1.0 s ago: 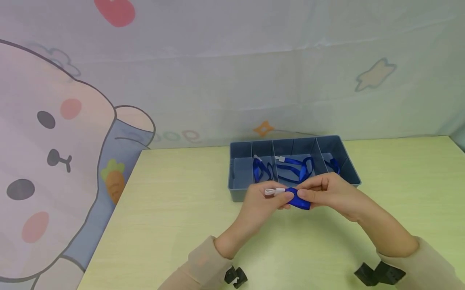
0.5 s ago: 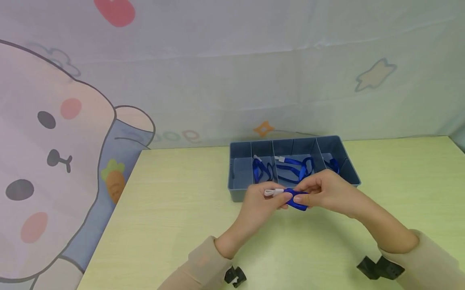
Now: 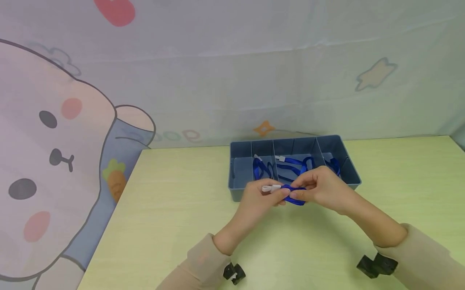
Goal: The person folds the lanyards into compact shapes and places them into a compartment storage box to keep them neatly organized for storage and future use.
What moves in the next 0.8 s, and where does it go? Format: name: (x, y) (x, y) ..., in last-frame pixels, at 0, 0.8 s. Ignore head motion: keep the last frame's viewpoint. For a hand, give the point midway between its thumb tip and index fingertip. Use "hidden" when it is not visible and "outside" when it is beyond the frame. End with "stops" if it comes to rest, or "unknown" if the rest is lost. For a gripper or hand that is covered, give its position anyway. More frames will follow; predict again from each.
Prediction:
left hand: (284, 189) (262, 172)

